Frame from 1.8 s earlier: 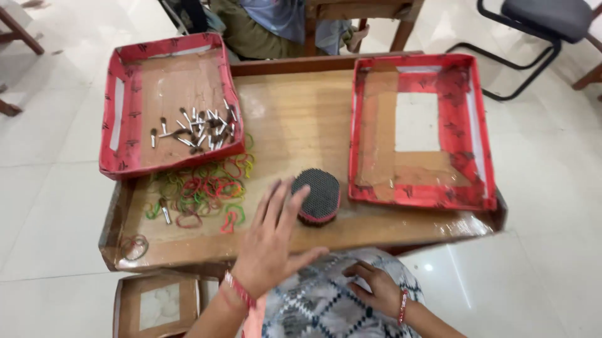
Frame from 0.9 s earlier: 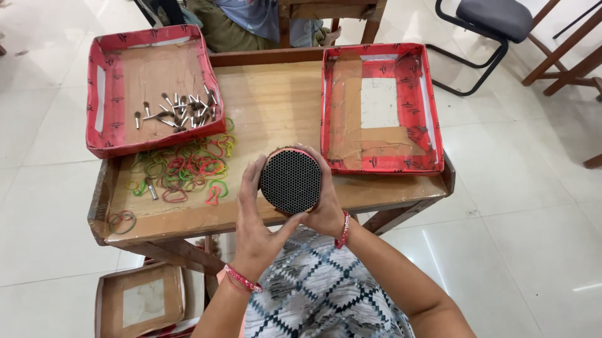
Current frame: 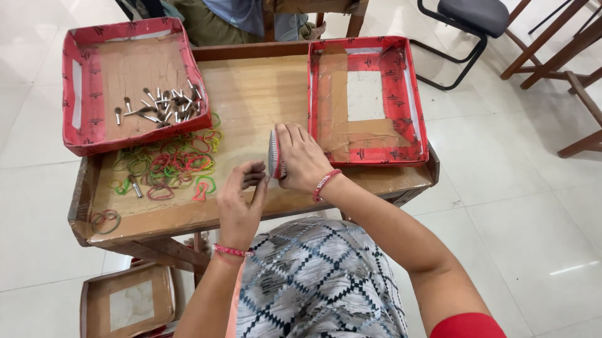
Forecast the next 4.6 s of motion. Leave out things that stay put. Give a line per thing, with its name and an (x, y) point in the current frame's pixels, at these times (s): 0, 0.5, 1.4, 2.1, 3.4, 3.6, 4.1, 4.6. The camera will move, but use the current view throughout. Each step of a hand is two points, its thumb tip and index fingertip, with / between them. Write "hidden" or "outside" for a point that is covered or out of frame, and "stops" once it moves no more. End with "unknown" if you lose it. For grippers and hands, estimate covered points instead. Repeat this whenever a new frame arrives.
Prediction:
large bundle of metal-ferruled brush heads: (277, 155) (269, 159) (274, 171) (272, 174) (269, 164) (269, 163) (278, 164) (280, 166)
red rubber band: (278, 158) (267, 164) (252, 154) (251, 178) hidden hidden hidden hidden
green rubber band: hidden hidden hidden hidden hidden hidden (261, 171) (258, 156)
left hand: (268, 180)/(254, 156) (259, 169)/(242, 146) (245, 168)/(241, 164) (213, 164)/(210, 162) (262, 161)/(250, 142) (261, 166)/(245, 144) (252, 153)/(248, 152) (246, 133)/(249, 140)
right hand: (275, 180)/(276, 121) (275, 185)/(270, 134) (278, 191)/(261, 138) (275, 198)/(260, 141) (273, 184)/(266, 134) (274, 185)/(265, 131) (283, 187)/(264, 132) (284, 193)/(269, 133)

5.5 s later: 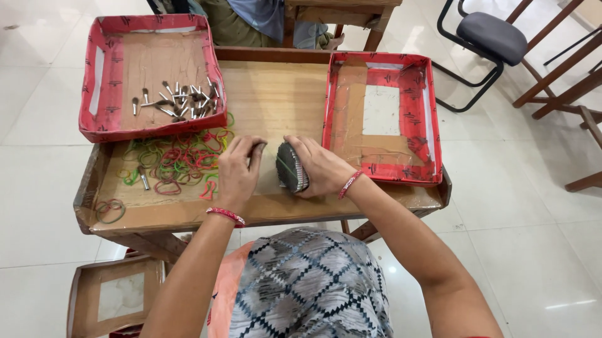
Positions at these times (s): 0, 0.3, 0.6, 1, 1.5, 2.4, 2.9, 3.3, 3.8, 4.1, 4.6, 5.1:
large bundle of metal-ferruled brush heads: (292, 168) (295, 160) (297, 158) (289, 160) (288, 158) (277, 157) (279, 158) (277, 158) (275, 158) (277, 159) stops
green rubber band: (285, 165) (283, 178) (237, 173) hidden hidden hidden hidden hidden hidden hidden hidden hidden
left hand: (265, 146)/(266, 142) (275, 175)/(274, 172) (239, 175)/(238, 172) (281, 147)/(281, 136) (267, 148)/(266, 138) (272, 163)/(260, 134) (272, 163)/(256, 134) (273, 164)/(260, 132) (272, 166)/(258, 130) (262, 169)/(248, 138) (248, 140)/(248, 149) (267, 162)/(261, 151)
right hand: (297, 194)/(288, 135) (294, 186)/(294, 129) (294, 187)/(295, 129) (292, 186)/(292, 131) (288, 182)/(285, 126) (281, 177)/(282, 131) (280, 180)/(281, 128) (280, 178)/(280, 128) (278, 179)/(277, 128) (278, 180)/(276, 128) (283, 185)/(279, 129) (281, 184)/(277, 129)

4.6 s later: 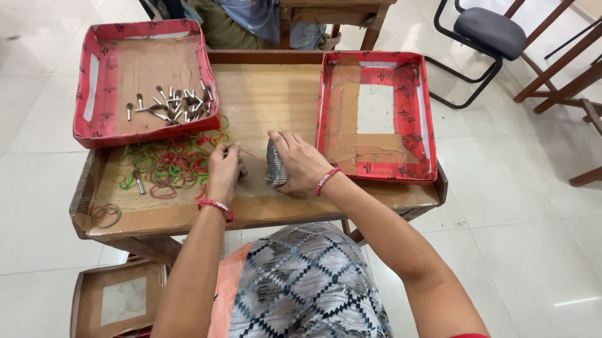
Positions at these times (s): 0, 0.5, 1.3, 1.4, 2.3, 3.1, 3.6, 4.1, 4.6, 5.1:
large bundle of metal-ferruled brush heads: (277, 162) (273, 163) (275, 166) (273, 165) (268, 158) (268, 159) (270, 145) (273, 148) (278, 150) (280, 138)
red cardboard tray with white patch: (376, 116) (376, 116) (376, 116) (376, 116) (376, 116) (376, 116) (376, 116) (376, 116) (376, 116) (392, 113)
left hand: (243, 145)/(244, 153) (261, 166)/(254, 155) (255, 142)/(250, 142) (257, 142)/(254, 143) (206, 166)/(195, 162) (239, 189)/(236, 176) (266, 178)/(257, 158) (255, 182)/(247, 165) (257, 187)/(244, 171) (233, 230)/(229, 223)
right hand: (279, 188)/(272, 132) (277, 188)/(270, 132) (278, 188)/(270, 131) (279, 189)/(269, 129) (274, 181)/(267, 125) (280, 187)/(263, 118) (279, 175)/(265, 126) (273, 180)/(267, 126) (284, 181)/(282, 132) (376, 186)/(372, 175)

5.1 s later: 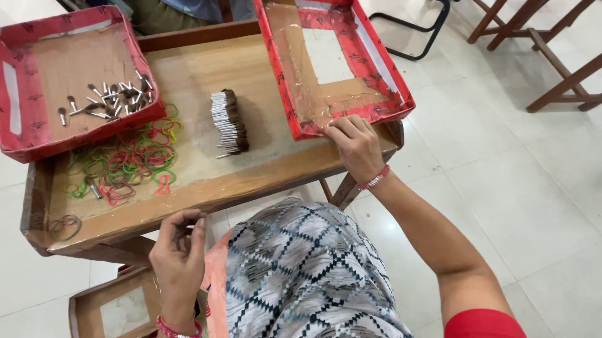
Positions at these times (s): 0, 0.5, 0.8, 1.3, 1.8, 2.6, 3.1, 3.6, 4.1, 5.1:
large bundle of metal-ferruled brush heads: (229, 122) (229, 122) (229, 122) (229, 122) (227, 116) (209, 112) (210, 106) (213, 105) (220, 106) (217, 108)
red cardboard tray with white patch: (329, 62) (264, 233) (284, 255) (293, 260) stops
left hand: (202, 222)/(197, 216) (160, 277)/(155, 259) (223, 325)/(211, 292) (153, 160)/(170, 139) (194, 124)/(209, 107) (132, 193)/(167, 166) (137, 223)/(172, 206) (153, 223)/(177, 213) (170, 220)/(186, 213) (270, 232)/(270, 189)
right hand: (336, 142)/(329, 133) (363, 277)/(360, 273) (374, 262)/(368, 259) (272, 132)/(265, 113) (261, 104)/(249, 101) (223, 155)/(217, 110) (232, 146)/(215, 124) (231, 154)/(221, 129) (232, 141)/(229, 130) (249, 224)/(240, 210)

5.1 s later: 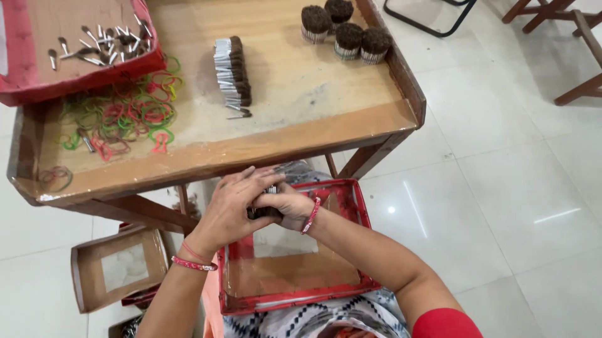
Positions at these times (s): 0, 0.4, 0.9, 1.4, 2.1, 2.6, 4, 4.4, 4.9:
handful of metal-ferruled brush heads: (265, 203) (269, 207) (262, 216) (270, 235) (267, 232) (271, 237) (281, 234) hidden hidden
left hand: (275, 215)/(281, 171) (231, 196)/(242, 179) (230, 198)/(243, 180) (274, 199)/(272, 182) (265, 198)/(263, 181) (272, 202)/(267, 188) (278, 200)/(273, 183) (268, 191)/(263, 176) (267, 190)/(260, 174)
right hand: (254, 202)/(246, 186) (286, 182)/(260, 190) (272, 193)/(258, 197) (276, 199)/(258, 193) (274, 197)/(259, 192) (275, 201)/(259, 196) (287, 200)/(270, 193) (286, 199)/(269, 195) (289, 200)/(272, 191)

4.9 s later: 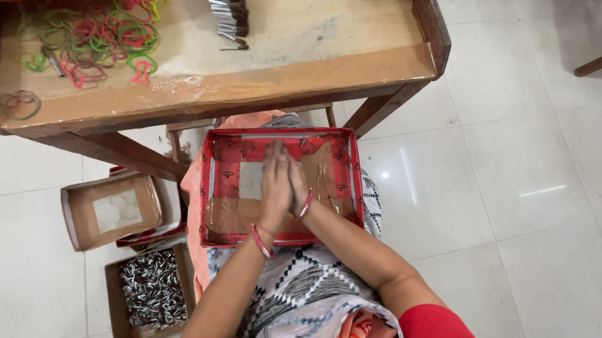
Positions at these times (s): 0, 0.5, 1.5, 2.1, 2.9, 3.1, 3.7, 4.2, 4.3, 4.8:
left hand: (263, 143)/(256, 125) (265, 143)/(257, 126) (279, 152)/(273, 134) (280, 155)/(275, 138) (264, 145)/(259, 127) (269, 146)/(264, 127) (280, 158)/(277, 139) (282, 156)/(277, 137) (284, 155)/(279, 137) (289, 156)/(285, 137)

